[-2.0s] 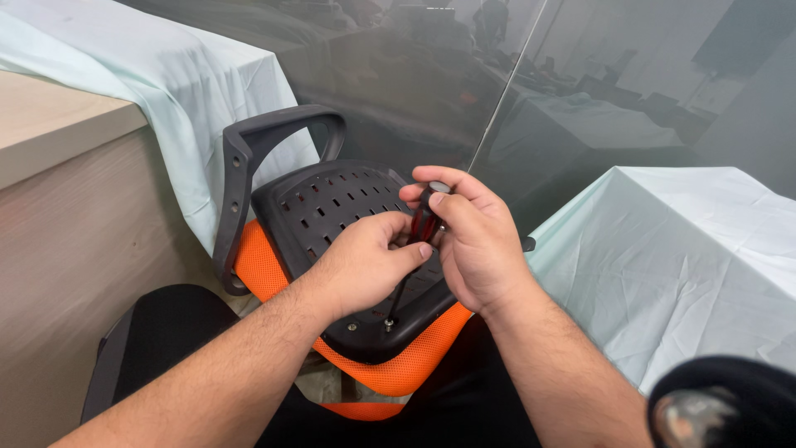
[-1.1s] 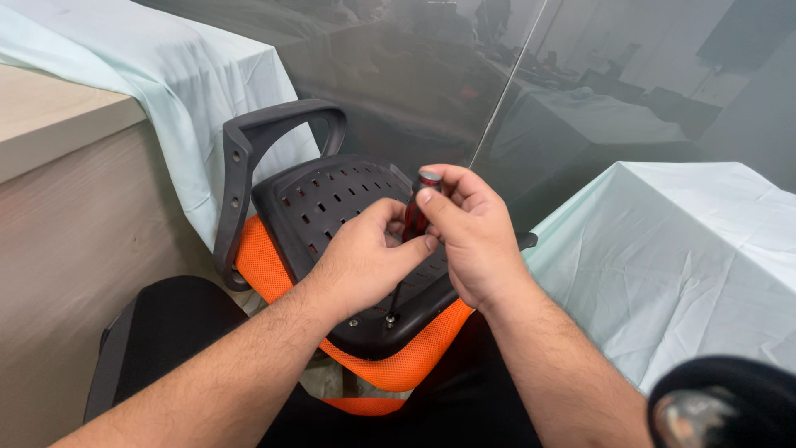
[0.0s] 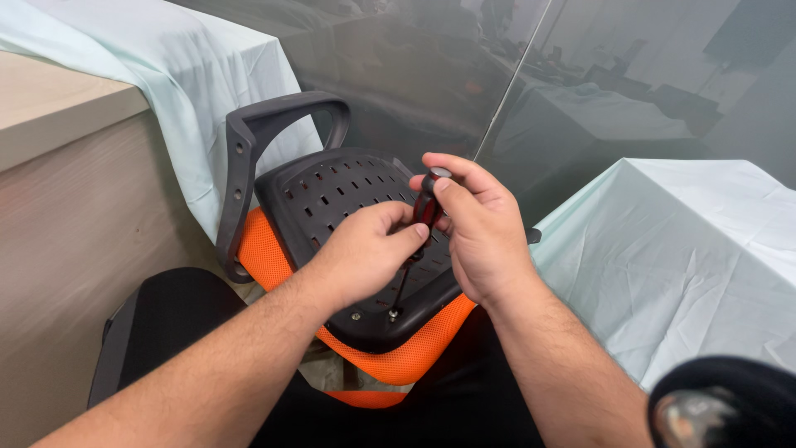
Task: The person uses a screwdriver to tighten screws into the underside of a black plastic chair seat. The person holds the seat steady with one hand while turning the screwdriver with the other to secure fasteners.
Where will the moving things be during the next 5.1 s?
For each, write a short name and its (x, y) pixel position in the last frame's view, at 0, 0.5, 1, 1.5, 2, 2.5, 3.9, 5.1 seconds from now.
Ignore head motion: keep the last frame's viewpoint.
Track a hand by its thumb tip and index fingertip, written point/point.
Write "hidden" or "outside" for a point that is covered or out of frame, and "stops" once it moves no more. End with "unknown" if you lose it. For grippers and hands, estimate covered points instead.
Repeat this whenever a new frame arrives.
left hand: (431, 226)/(433, 225) (437, 240)/(425, 227) (429, 234)/(424, 226) (421, 231)/(418, 220) (433, 230)/(424, 217) (427, 248)/(421, 232) (431, 243)/(411, 235) (432, 239)/(423, 234)

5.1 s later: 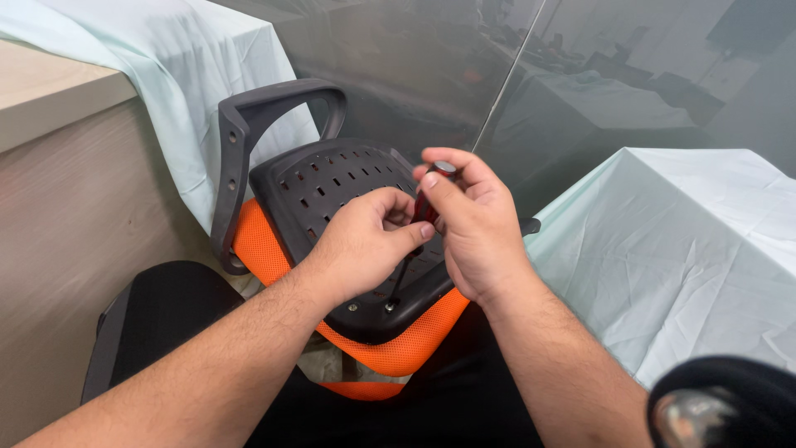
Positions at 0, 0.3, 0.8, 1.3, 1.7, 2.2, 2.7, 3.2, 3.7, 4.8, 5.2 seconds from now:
red and black screwdriver: (422, 218) (422, 218) (424, 217) (418, 219) (417, 220) (421, 220) (419, 223) (415, 225) (414, 228) (408, 241) (414, 237)
small silver screw: (389, 306) (389, 307) (388, 307) (388, 306) (390, 311) (388, 308) (388, 316) (389, 314) (387, 317) (404, 314) (404, 314)
small silver screw: (352, 307) (352, 307) (352, 307) (352, 307) (352, 307) (352, 307) (352, 307) (352, 307) (352, 307) (368, 310) (370, 310)
left hand: (430, 231)/(421, 226) (434, 229)/(419, 226) (432, 224)/(430, 220) (437, 233)/(427, 215) (432, 235)/(413, 229) (429, 233)/(423, 227) (427, 232)/(423, 235) (431, 242)/(411, 229) (423, 247)/(410, 236) (365, 310)/(363, 312) (365, 308)/(366, 308)
right hand: (431, 173)/(426, 152) (431, 170)/(428, 153) (444, 179)/(428, 155) (432, 175)/(425, 157) (425, 177)/(426, 158) (431, 181)/(423, 153) (432, 183)/(422, 164) (422, 181)/(420, 162) (416, 190)/(429, 166) (413, 228)/(422, 192) (419, 230)/(427, 190)

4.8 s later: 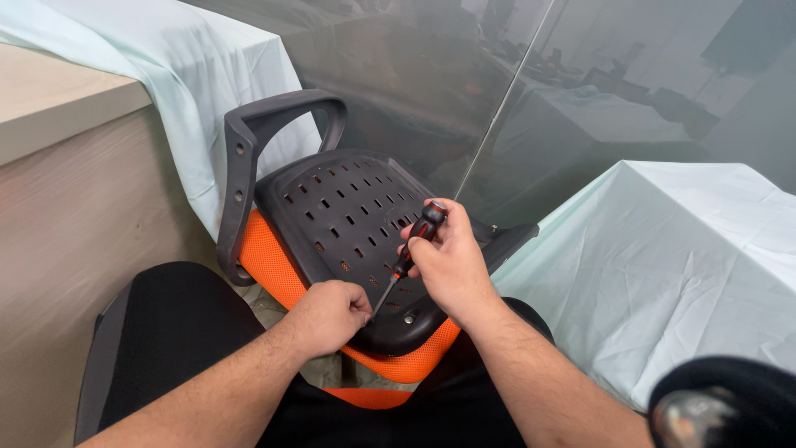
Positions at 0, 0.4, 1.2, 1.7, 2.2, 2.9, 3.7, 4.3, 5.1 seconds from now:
red and black screwdriver: (410, 251) (416, 248) (413, 249) (409, 248) (407, 248) (395, 254) stops
left hand: (367, 318)/(365, 321) (366, 317)/(368, 317) (375, 310)/(371, 314) (373, 309)/(370, 314) (374, 311)/(369, 314) (397, 266)/(396, 260) (385, 309)/(375, 304) (366, 323)/(356, 328) (357, 312)/(361, 313)
right hand: (416, 240)/(425, 205) (421, 241)/(430, 204) (417, 245)/(425, 204) (413, 245)/(420, 202) (410, 246)/(417, 202) (402, 226)/(397, 195) (401, 218)/(402, 191) (413, 215)/(396, 193) (411, 214)/(390, 198)

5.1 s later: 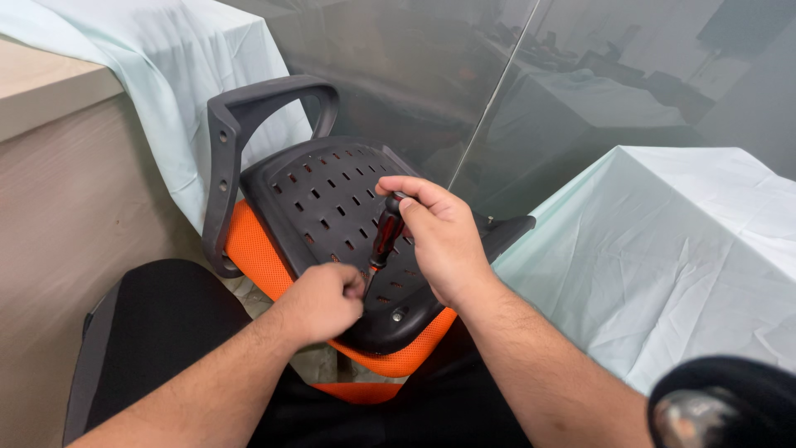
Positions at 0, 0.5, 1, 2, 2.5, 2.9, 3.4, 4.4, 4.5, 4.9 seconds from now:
left hand: (349, 303)/(353, 304) (390, 239)/(396, 226) (400, 247)/(396, 229) (394, 228)/(399, 221) (398, 234)/(390, 223) (399, 240)/(389, 224) (398, 243)/(381, 226) (400, 238)/(395, 225) (396, 251)/(380, 234) (395, 246)/(387, 227)
right hand: (401, 201)/(378, 185) (408, 196)/(389, 185) (403, 201)/(388, 195) (402, 200)/(384, 183) (399, 203)/(382, 187) (401, 200)/(385, 187) (390, 203)/(379, 192) (395, 202)/(377, 182) (386, 207)/(375, 192) (383, 210)/(371, 187)

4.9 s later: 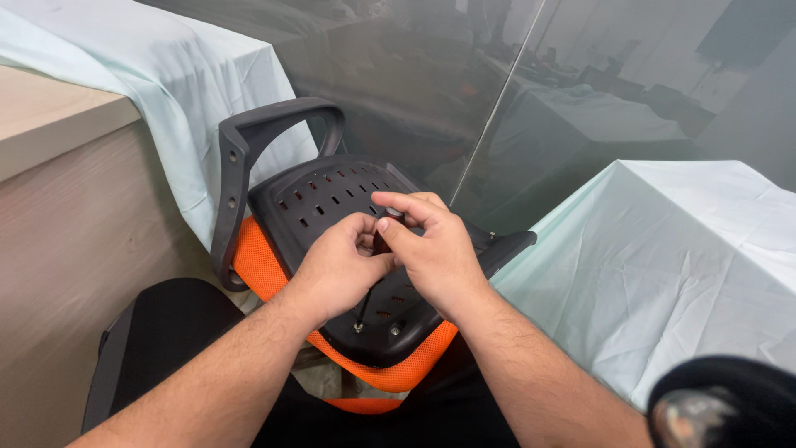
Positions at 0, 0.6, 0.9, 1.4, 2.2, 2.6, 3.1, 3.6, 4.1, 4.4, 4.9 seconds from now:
left hand: (398, 257)/(390, 238) (395, 242)/(403, 234) (401, 257)/(386, 243) (396, 239)/(407, 236) (390, 244)/(401, 242) (398, 260)/(393, 251) (405, 264)/(399, 247) (397, 259)/(392, 246) (400, 259)/(391, 246) (401, 268)/(391, 252) (398, 262)/(389, 247)
right hand: (385, 222)/(373, 199) (402, 212)/(388, 189) (393, 218)/(382, 197) (402, 210)/(388, 189) (402, 212)/(389, 187) (392, 221)/(384, 193) (398, 215)/(390, 192) (400, 209)/(388, 195) (400, 214)/(388, 195) (395, 214)/(385, 200) (398, 210)/(387, 190)

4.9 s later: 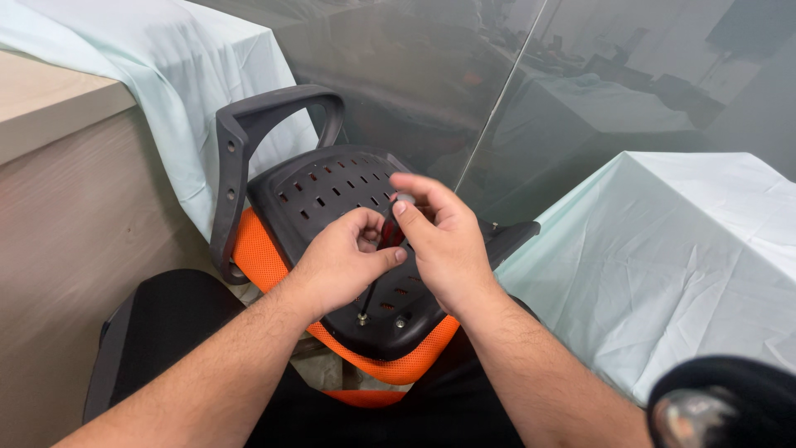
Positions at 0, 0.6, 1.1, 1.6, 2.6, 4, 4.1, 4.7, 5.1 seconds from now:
left hand: (400, 257)/(391, 241) (397, 239)/(401, 226) (398, 254)/(393, 238) (394, 248)/(398, 236) (367, 309)/(371, 307) (368, 313)/(366, 308) (365, 315)/(360, 312) (374, 311)/(384, 304) (372, 315)/(361, 306)
right hand: (400, 204)/(390, 183) (411, 204)/(393, 186) (399, 204)/(387, 187) (401, 199)/(394, 171) (401, 202)/(385, 174) (388, 204)/(380, 182) (394, 206)/(384, 185) (400, 200)/(388, 175) (383, 207)/(385, 171)

